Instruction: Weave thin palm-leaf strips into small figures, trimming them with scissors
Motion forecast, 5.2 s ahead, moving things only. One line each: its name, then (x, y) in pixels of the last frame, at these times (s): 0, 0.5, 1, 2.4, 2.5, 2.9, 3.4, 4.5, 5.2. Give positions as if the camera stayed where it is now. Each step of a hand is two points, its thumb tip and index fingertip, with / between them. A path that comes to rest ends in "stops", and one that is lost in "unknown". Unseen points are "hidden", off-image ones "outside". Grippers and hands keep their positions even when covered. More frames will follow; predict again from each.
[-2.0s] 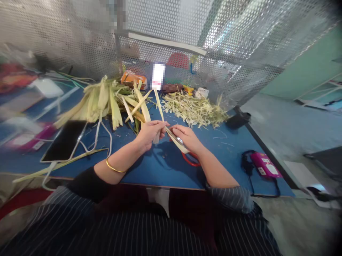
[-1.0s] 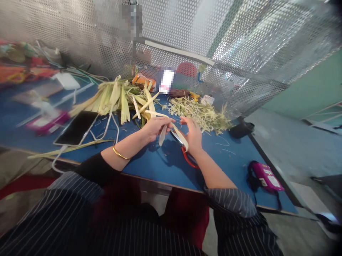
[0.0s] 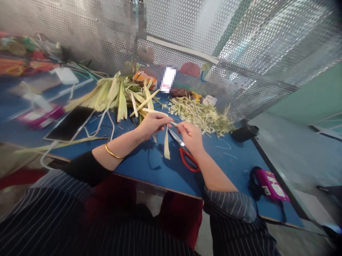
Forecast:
pale palm-leaf strip weaving: (169, 124) (175, 142) (163, 122) (162, 120) (161, 120) (167, 125) (169, 125) (166, 122) (172, 129)
left hand: (173, 119)/(173, 123) (182, 142)/(177, 146) (170, 120)/(170, 124) (165, 117)/(168, 116) (165, 117)/(168, 116) (173, 125)/(174, 124) (172, 122)/(176, 124) (171, 121)/(170, 118) (176, 134)/(178, 137)
right hand: (178, 125)/(175, 130) (179, 125)/(181, 129) (170, 137)/(167, 134) (168, 139)/(164, 134) (164, 143)/(162, 135) (166, 138)/(162, 137) (180, 127)/(178, 131) (171, 131)/(174, 129) (180, 125)/(179, 130)

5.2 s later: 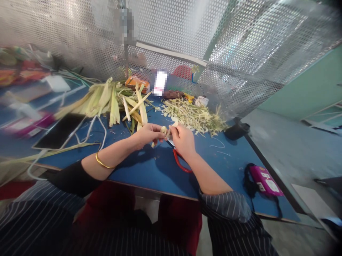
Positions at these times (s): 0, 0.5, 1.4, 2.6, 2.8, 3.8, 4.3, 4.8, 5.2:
pale palm-leaf strip weaving: (164, 131) (158, 124) (162, 129) (167, 143) (168, 143) (166, 135) (159, 123) (160, 124) (158, 127)
left hand: (167, 136)/(169, 138) (164, 124)/(164, 126) (166, 129)/(163, 130) (166, 146)/(166, 149) (167, 148)/(170, 152) (172, 139)/(169, 144) (165, 128)/(168, 126) (166, 127)/(167, 126) (165, 124)/(166, 125)
right hand: (171, 127)/(171, 132) (168, 130)/(168, 130) (172, 127)/(169, 128) (170, 128)/(172, 133) (178, 123)/(177, 127) (174, 126)/(175, 132) (181, 129)/(178, 132) (160, 136)/(161, 142) (153, 148)/(156, 154)

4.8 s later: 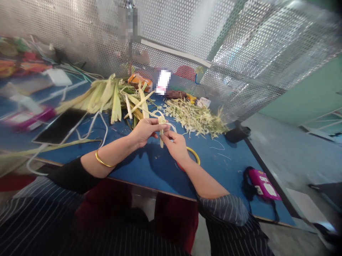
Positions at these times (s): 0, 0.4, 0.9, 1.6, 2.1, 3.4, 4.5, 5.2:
pale palm-leaf strip weaving: (162, 124) (160, 127) (163, 127) (162, 125) (167, 134) (168, 132) (165, 123) (164, 123)
left hand: (168, 126)/(169, 126) (167, 124)/(168, 124) (168, 124)/(168, 127) (166, 124)/(164, 126) (172, 132)/(170, 140) (171, 130)/(173, 136) (169, 125)/(171, 124) (167, 124)/(169, 122)
right hand: (162, 136)/(162, 142) (154, 147)/(157, 154) (170, 130)/(169, 133) (172, 135)/(173, 138) (172, 129)/(171, 134) (186, 120)/(183, 125) (166, 134)/(164, 138) (172, 131)/(172, 135)

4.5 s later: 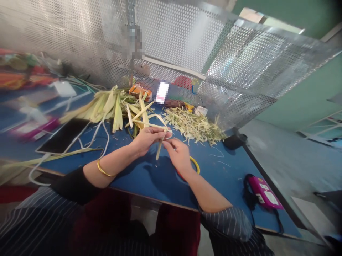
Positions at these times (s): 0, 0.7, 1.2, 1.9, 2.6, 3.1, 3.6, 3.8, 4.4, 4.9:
pale palm-leaf strip weaving: (165, 132) (163, 132) (162, 136) (168, 145) (170, 150) (167, 137) (168, 140) (165, 134) stops
left hand: (168, 134)/(170, 133) (166, 133)/(168, 131) (168, 134)/(166, 136) (172, 145)/(171, 150) (174, 159)/(175, 162) (169, 134)/(171, 141) (171, 139)/(171, 142) (165, 130)/(168, 135) (167, 134)/(167, 131) (168, 136)/(168, 133)
right hand: (165, 143)/(164, 147) (172, 140)/(171, 143) (169, 142)/(167, 146) (176, 135)/(177, 142) (169, 141)/(170, 144) (179, 131)/(175, 141) (177, 134)/(172, 137) (170, 138)/(167, 135) (173, 139)/(173, 135) (164, 145)/(163, 150)

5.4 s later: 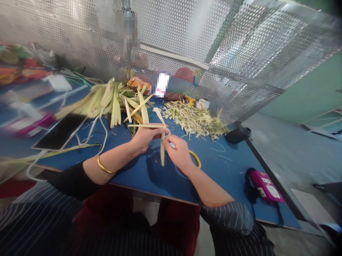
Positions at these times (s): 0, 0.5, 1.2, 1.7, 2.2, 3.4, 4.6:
pale palm-leaf strip weaving: (165, 128) (164, 129) (171, 139) (165, 121) (161, 127) (158, 117) (157, 115)
left hand: (167, 130)/(168, 127) (166, 128)/(167, 129) (176, 141)/(173, 144) (166, 123)/(168, 124) (167, 133)/(164, 138) (160, 115)/(161, 118) (158, 114)/(160, 114)
right hand: (165, 140)/(165, 147) (168, 136)/(168, 138) (175, 131)/(175, 136) (168, 126)/(168, 124) (160, 123)/(160, 125) (166, 120)/(165, 120) (156, 124)/(156, 130)

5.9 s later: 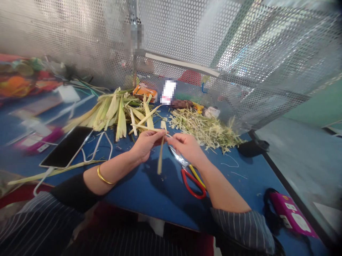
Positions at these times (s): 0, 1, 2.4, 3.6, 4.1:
pale palm-leaf strip weaving: (165, 133) (170, 136) (170, 140) (169, 145) (169, 160)
left hand: (167, 132)/(168, 135) (170, 137)/(172, 139) (171, 142)/(172, 140) (172, 148)/(173, 147) (176, 157)/(175, 163)
right hand: (169, 137)/(174, 147) (183, 128)/(179, 131) (173, 140)/(172, 137) (172, 139)/(174, 145) (178, 131)/(180, 136)

